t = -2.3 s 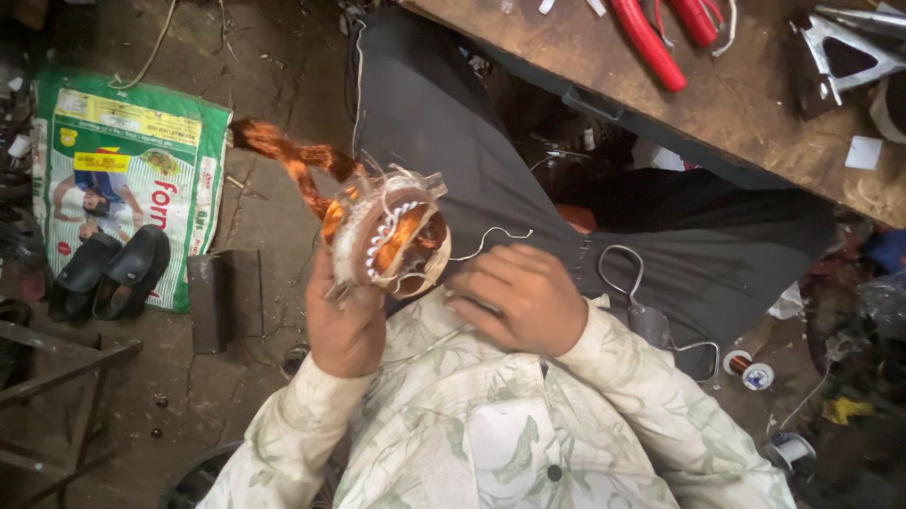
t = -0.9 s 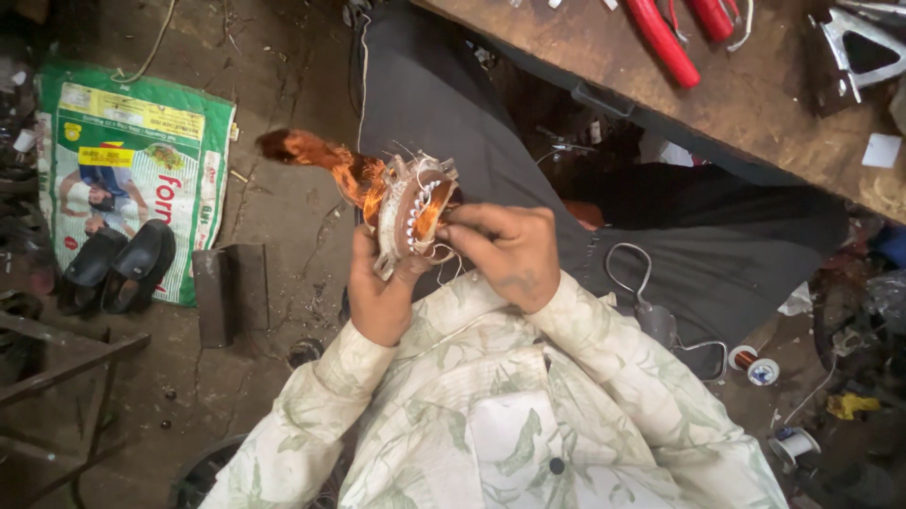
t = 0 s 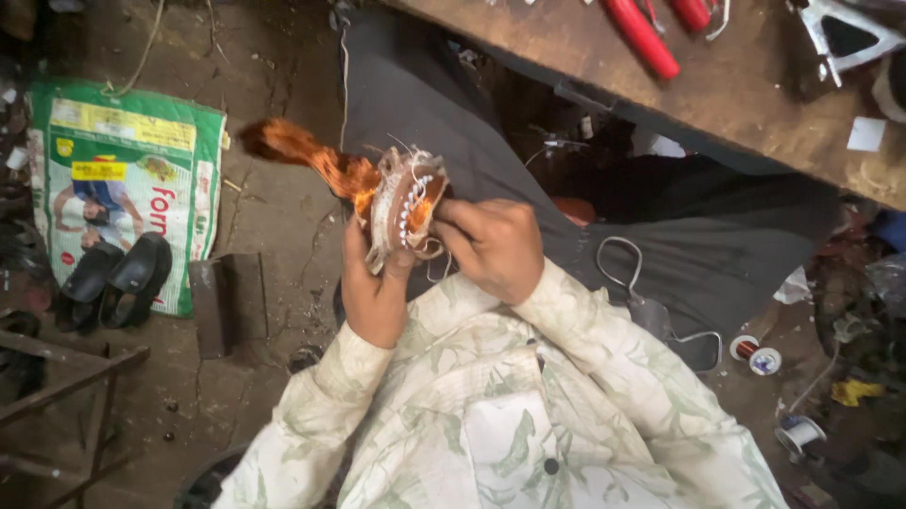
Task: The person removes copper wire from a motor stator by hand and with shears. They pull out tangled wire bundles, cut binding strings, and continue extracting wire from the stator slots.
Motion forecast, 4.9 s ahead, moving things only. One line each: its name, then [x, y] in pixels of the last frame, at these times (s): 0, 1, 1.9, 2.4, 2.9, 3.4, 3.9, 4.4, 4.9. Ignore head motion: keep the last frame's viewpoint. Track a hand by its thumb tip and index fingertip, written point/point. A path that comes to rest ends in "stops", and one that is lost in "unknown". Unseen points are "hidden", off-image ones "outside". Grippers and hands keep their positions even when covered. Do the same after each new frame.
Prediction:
motor stator with copper wire bundle: [405, 206] [415, 202] [419, 200] [476, 196] [493, 192] [495, 191] [500, 191] [475, 200] [401, 220]
left hand: [408, 245]/[373, 198] [431, 248]/[385, 198] [432, 255]/[382, 194] [433, 273]/[441, 220] [464, 187]/[438, 140] [345, 201]/[370, 197] [377, 224]/[375, 181] [413, 234]/[353, 176] [390, 242]/[379, 176]
right hand: [439, 226]/[438, 213] [450, 220]/[456, 219] [449, 209]/[435, 200] [511, 203]/[488, 177] [548, 183]/[508, 167] [548, 185]/[508, 169] [554, 183]/[520, 170] [505, 229]/[487, 184] [417, 309]/[402, 227]

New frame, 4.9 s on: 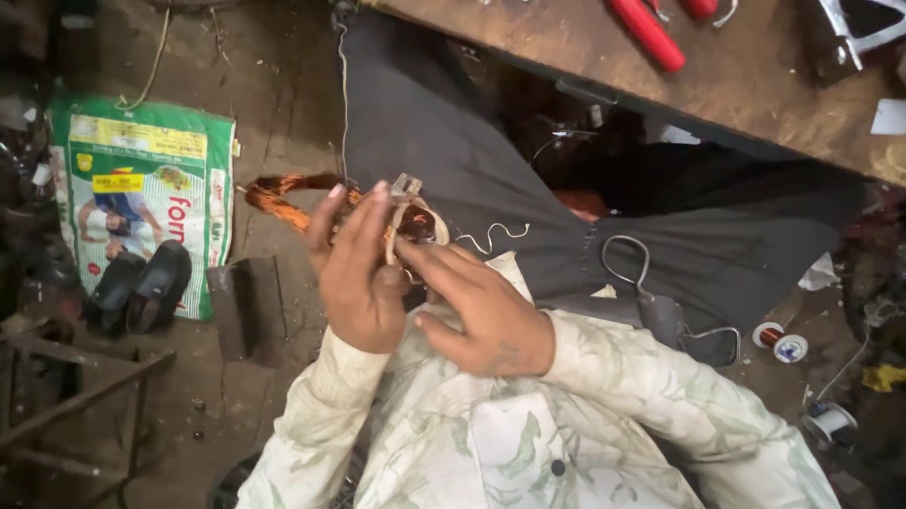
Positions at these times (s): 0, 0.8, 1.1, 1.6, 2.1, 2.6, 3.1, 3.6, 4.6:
motor stator with copper wire bundle: [401, 233] [383, 223] [382, 225] [387, 224] [392, 227] [401, 232] stops
left hand: [389, 258]/[376, 190] [334, 188]/[322, 130] [340, 187]/[325, 130] [347, 186]/[327, 128] [367, 194]/[342, 133] [401, 254]/[370, 175] [414, 256]/[380, 182] [427, 251]/[388, 178] [418, 242]/[382, 175]
right hand: [422, 322]/[403, 239] [392, 213]/[410, 184] [395, 197]/[410, 186] [408, 201]/[416, 180] [416, 221]/[407, 203] [468, 235]/[445, 214] [447, 266]/[417, 250] [485, 258]/[457, 231] [457, 211]/[458, 206]

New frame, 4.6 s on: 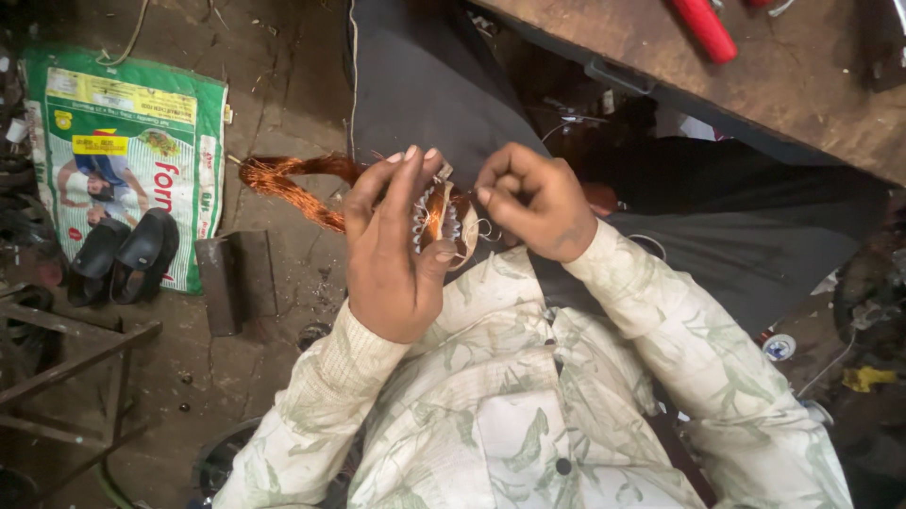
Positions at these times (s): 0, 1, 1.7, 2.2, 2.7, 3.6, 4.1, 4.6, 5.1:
left hand: [451, 233]/[413, 156] [469, 253]/[420, 160] [489, 249]/[434, 144] [475, 240]/[426, 137] [485, 240]/[436, 141] [459, 227]/[416, 129] [453, 240]/[407, 137] [484, 243]/[431, 138] [453, 242]/[411, 137]
right hand: [485, 196]/[485, 191] [506, 255]/[478, 229] [475, 248]/[493, 225] [483, 216]/[480, 202] [492, 235]/[506, 226] [459, 226]/[455, 212] [507, 217]/[500, 200] [486, 232]/[491, 222] [465, 228]/[464, 213]

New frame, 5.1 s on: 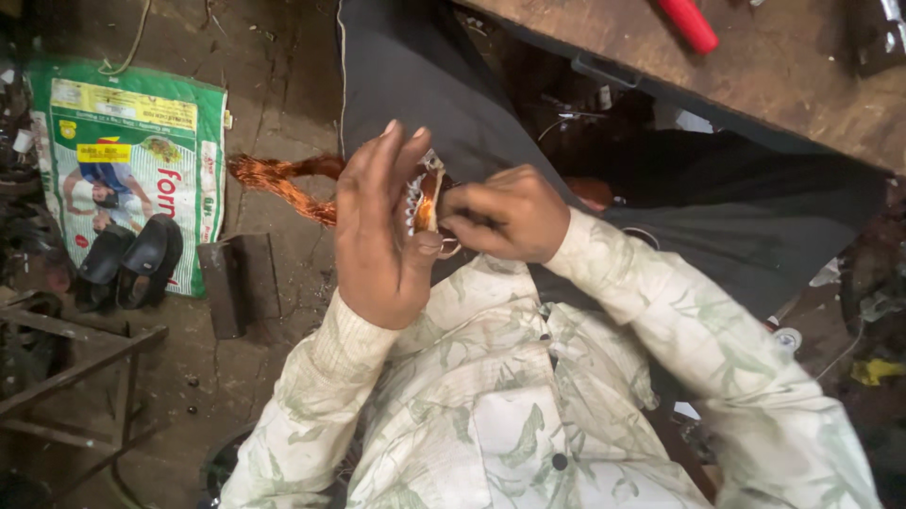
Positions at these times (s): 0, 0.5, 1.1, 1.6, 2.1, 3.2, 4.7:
motor stator with copper wire bundle: [422, 206] [429, 211] [424, 212] [424, 214] [424, 219] [422, 220] [410, 221]
left hand: [430, 238]/[388, 139] [444, 224]/[394, 132] [428, 243]/[388, 146] [428, 242]/[388, 151] [443, 251]/[405, 153] [433, 243]/[397, 147] [392, 227]/[369, 140]
right hand: [451, 226]/[449, 211] [459, 224]/[448, 202] [453, 223]/[447, 211] [475, 207]/[464, 198] [461, 240]/[475, 226] [462, 227]/[458, 206] [450, 242]/[431, 235]

